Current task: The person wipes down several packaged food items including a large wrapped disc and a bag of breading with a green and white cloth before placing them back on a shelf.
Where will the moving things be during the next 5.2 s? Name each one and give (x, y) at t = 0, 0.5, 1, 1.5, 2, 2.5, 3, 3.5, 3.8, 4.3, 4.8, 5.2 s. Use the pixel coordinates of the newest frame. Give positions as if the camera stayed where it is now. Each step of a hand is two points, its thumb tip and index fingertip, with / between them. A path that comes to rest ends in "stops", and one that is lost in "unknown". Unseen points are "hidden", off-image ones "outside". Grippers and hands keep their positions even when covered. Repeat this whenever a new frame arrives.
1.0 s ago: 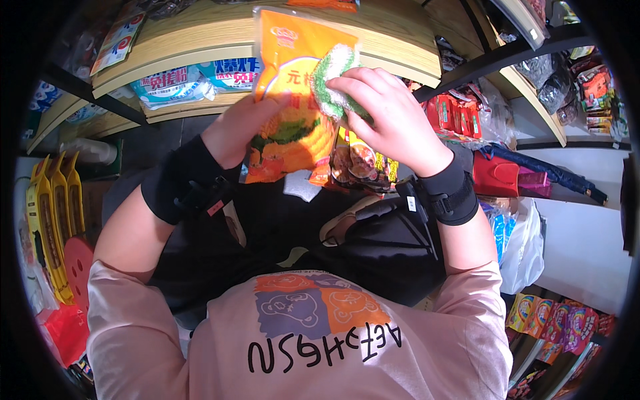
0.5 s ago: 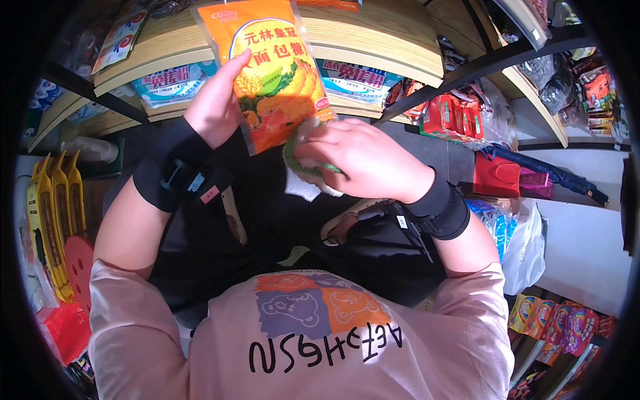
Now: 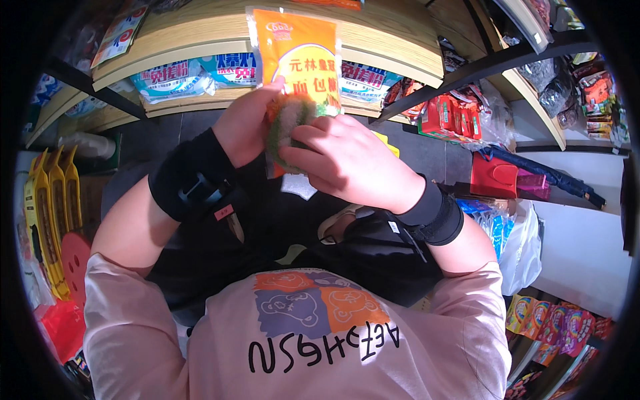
orange bag of breading: (300, 88) (276, 66) (288, 83) (302, 88) (331, 100) (301, 90) (240, 101) (260, 98) (274, 111) (274, 104) (269, 90) (287, 154)
green and white cloth: (290, 132) (358, 109) (332, 100) (343, 92) (404, 71) (370, 75) (265, 142) (292, 112) (348, 53) (376, 64) (248, 151) (321, 58)
left hand: (281, 74)/(306, 81) (256, 50)/(278, 54) (268, 59)/(299, 59) (281, 69)/(305, 74) (301, 87)/(324, 91) (267, 62)/(297, 67) (248, 107)/(278, 90) (249, 51)/(307, 71) (253, 56)/(308, 74) (258, 77)/(303, 86) (268, 102)/(301, 97) (281, 109)/(311, 101)
right hand: (315, 168)/(297, 151) (371, 112)/(355, 94) (353, 99)/(343, 65) (353, 101)/(353, 60) (408, 63)/(403, 56) (381, 73)/(362, 50) (300, 195)/(266, 180) (315, 164)/(293, 157) (362, 95)/(353, 66) (378, 76)/(383, 54) (296, 197)/(272, 197) (341, 110)/(325, 88)

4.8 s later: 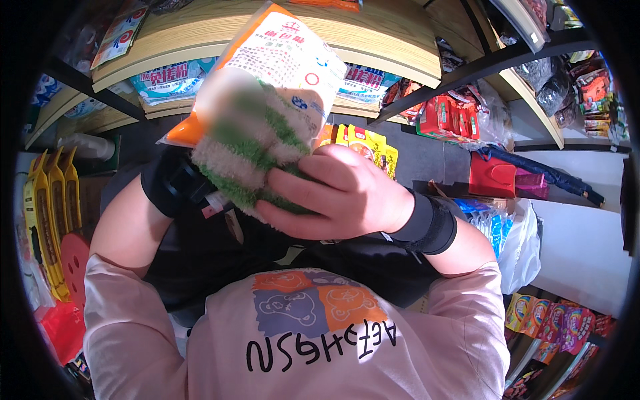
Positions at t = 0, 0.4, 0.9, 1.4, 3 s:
orange bag of breading: (270, 90) (287, 154) (274, 95) (252, 81) (341, 42)
green and white cloth: (250, 150) (321, 59) (367, 77) (319, 132) (360, 178)
left hand: (269, 103)/(301, 97) (281, 109)/(311, 101) (270, 92)/(301, 86) (244, 66)/(285, 67) (335, 36)/(336, 5)
right hand: (297, 197)/(273, 196) (341, 110)/(325, 89) (372, 80)/(376, 63) (322, 146)/(309, 118) (350, 25)/(332, 21)

